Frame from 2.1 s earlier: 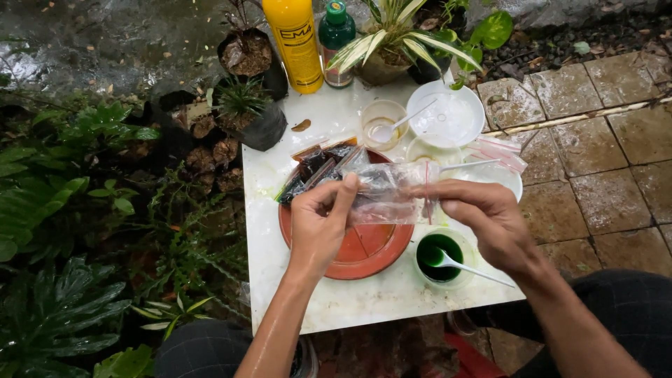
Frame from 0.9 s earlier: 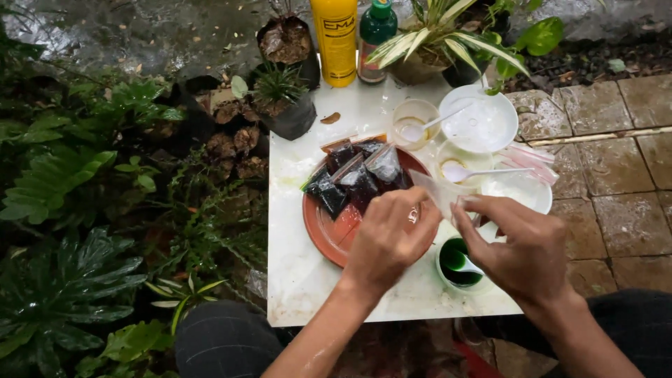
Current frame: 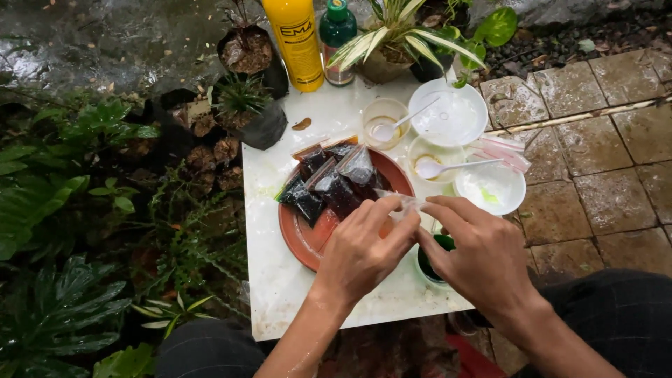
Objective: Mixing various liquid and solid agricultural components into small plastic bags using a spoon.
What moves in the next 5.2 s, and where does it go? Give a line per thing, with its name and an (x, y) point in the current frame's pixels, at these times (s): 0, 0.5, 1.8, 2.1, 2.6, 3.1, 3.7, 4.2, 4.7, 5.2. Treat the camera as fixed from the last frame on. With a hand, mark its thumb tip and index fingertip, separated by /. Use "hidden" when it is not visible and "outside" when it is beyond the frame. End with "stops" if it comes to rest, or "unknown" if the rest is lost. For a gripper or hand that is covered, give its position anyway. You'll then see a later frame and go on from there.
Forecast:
white plastic spoon: hidden hidden (468, 246) (462, 226) (450, 228) (472, 212) (457, 196) (487, 195) (457, 228) (455, 229)
left hand: (410, 218)/(413, 212) (402, 230)/(402, 223) (388, 211)/(383, 179) (388, 213)/(391, 183) (394, 220)/(398, 185) (388, 217)/(392, 182) (392, 221)/(395, 182) (393, 217)/(392, 180) stops
right hand: (416, 227)/(424, 207) (423, 228)/(426, 219) (472, 252)/(482, 249) (467, 228)/(466, 217) (459, 212)/(458, 213) (495, 190)/(486, 194) (479, 195)/(477, 189) (518, 175)/(512, 184) (466, 214)/(464, 214) (465, 214)/(463, 215)

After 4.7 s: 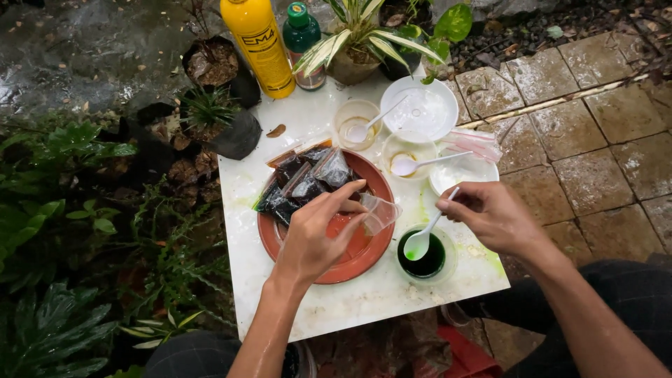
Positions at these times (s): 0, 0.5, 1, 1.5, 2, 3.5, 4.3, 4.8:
white plastic spoon: (433, 223) (433, 223) (448, 206) (435, 183) (453, 178) (438, 219) (426, 186) (455, 179)
right hand: (440, 208)/(439, 207) (441, 208)/(440, 209) (473, 184)/(464, 184) (461, 176)/(457, 166) (483, 166)/(481, 165) (454, 199)/(450, 199) (447, 183)/(448, 173) (485, 162)/(483, 161)

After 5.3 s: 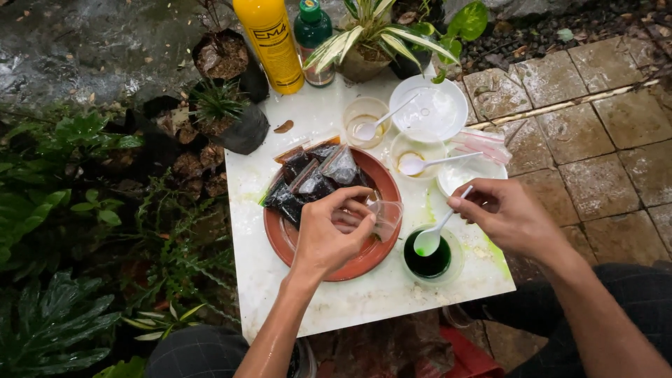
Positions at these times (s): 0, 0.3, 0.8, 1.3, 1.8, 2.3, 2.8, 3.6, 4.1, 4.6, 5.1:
white plastic spoon: (442, 222) (439, 223) (439, 227) (452, 211) (449, 185) (429, 189) (460, 207) (441, 230) (430, 240) (440, 248) (442, 227)
right hand: (449, 202)/(451, 210) (445, 204)/(450, 213) (449, 206)/(447, 206) (476, 190)/(469, 188) (477, 167)/(471, 163) (455, 186)/(453, 176) (485, 195)/(479, 192) (447, 228)/(443, 224) (435, 243)/(427, 238) (440, 244)/(439, 240) (447, 227)/(444, 227)

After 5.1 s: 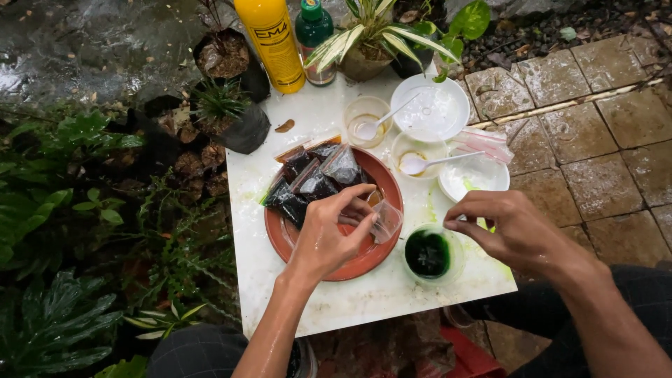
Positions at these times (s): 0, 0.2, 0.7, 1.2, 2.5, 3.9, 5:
white plastic spoon: (443, 227) (439, 250) (433, 229) (432, 229) (446, 244) (442, 222) (449, 198)
left hand: (376, 216)/(376, 187) (375, 218)/(376, 187) (372, 216)/(383, 197) (377, 223)/(376, 230) (370, 218)/(378, 220) (367, 220)/(377, 212) (378, 218)/(384, 215)
right hand: (448, 228)/(445, 227) (440, 246)/(438, 243) (442, 231)/(436, 227) (439, 231)/(436, 227) (444, 239)/(446, 238) (450, 212)/(449, 214) (475, 180)/(471, 183)

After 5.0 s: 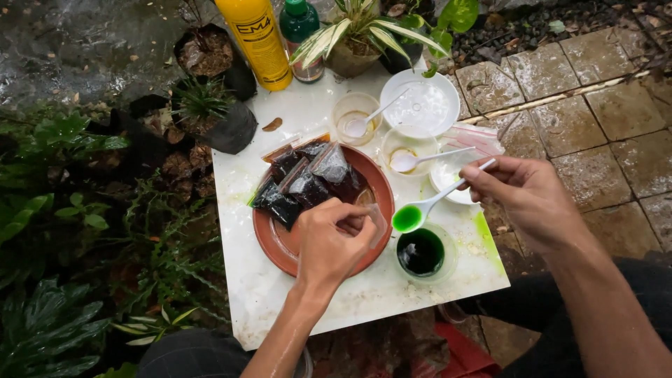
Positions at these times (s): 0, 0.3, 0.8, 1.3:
white plastic spoon: (440, 195) (433, 194) (414, 218) (404, 215)
right hand: (466, 177)/(462, 180) (456, 174)/(453, 175) (424, 231)/(418, 218) (420, 225)/(412, 219)

